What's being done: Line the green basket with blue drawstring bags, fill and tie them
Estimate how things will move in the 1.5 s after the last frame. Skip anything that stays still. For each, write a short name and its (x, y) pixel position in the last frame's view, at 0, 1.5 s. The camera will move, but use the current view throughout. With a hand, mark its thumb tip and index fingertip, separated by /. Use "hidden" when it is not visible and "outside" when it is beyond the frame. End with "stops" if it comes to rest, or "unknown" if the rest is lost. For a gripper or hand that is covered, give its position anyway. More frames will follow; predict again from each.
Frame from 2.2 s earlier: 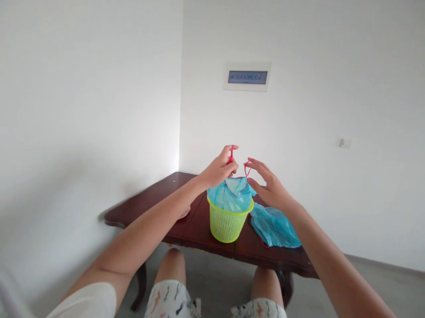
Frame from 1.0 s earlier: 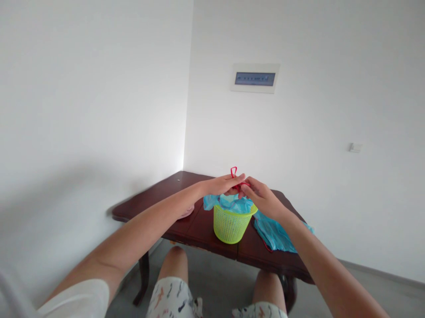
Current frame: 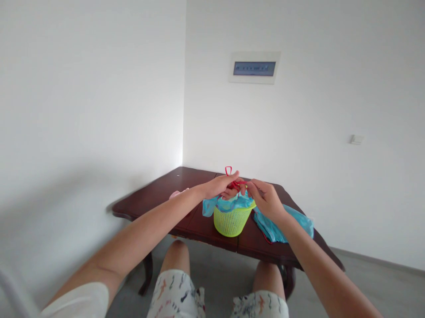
filled blue drawstring bag: (229, 203) (237, 194)
left hand: (241, 173)/(240, 196) (232, 194)/(238, 194)
right hand: (247, 183)/(248, 198) (252, 172)/(256, 187)

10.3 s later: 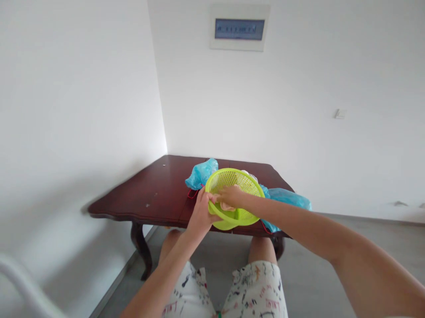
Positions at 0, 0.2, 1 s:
green plastic basket: (232, 199) (230, 202) (229, 189)
pink cloth: hidden (228, 201) (242, 260)
left hand: (227, 212)/(212, 205) (226, 204)/(212, 198) (236, 273)/(223, 240)

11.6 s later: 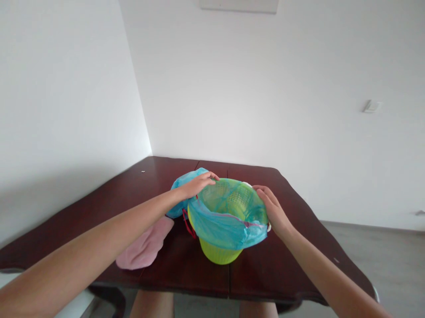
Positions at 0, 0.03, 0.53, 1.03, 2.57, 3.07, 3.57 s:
blue drawstring bag: (228, 217) (228, 217) (225, 219) (234, 211) (238, 211) (228, 220) (215, 228)
left hand: (213, 182)/(219, 181) (211, 181)/(217, 181) (188, 230)/(186, 219) (223, 201)/(221, 198) (214, 239)/(224, 229) (211, 214)/(206, 215) (173, 249)/(177, 249)
right hand: (255, 191)/(251, 189) (257, 194)/(254, 188) (260, 250)/(254, 249) (253, 192)/(257, 196) (239, 173)/(246, 175) (249, 209)/(252, 212) (253, 257)/(253, 269)

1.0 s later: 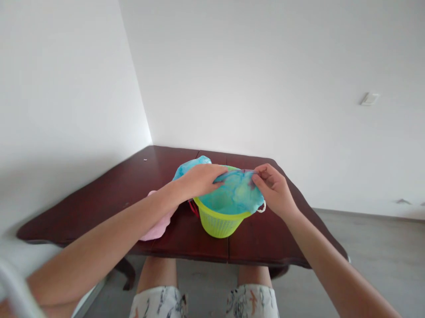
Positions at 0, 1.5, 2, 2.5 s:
blue drawstring bag: (234, 192) (238, 191) (229, 198) (217, 206)
left hand: (224, 183)/(223, 181) (216, 216)/(225, 208) (214, 193)/(210, 194) (183, 220)/(186, 220)
right hand: (251, 173)/(254, 177) (240, 155)/(246, 159) (248, 186)/(250, 190) (250, 226)/(249, 235)

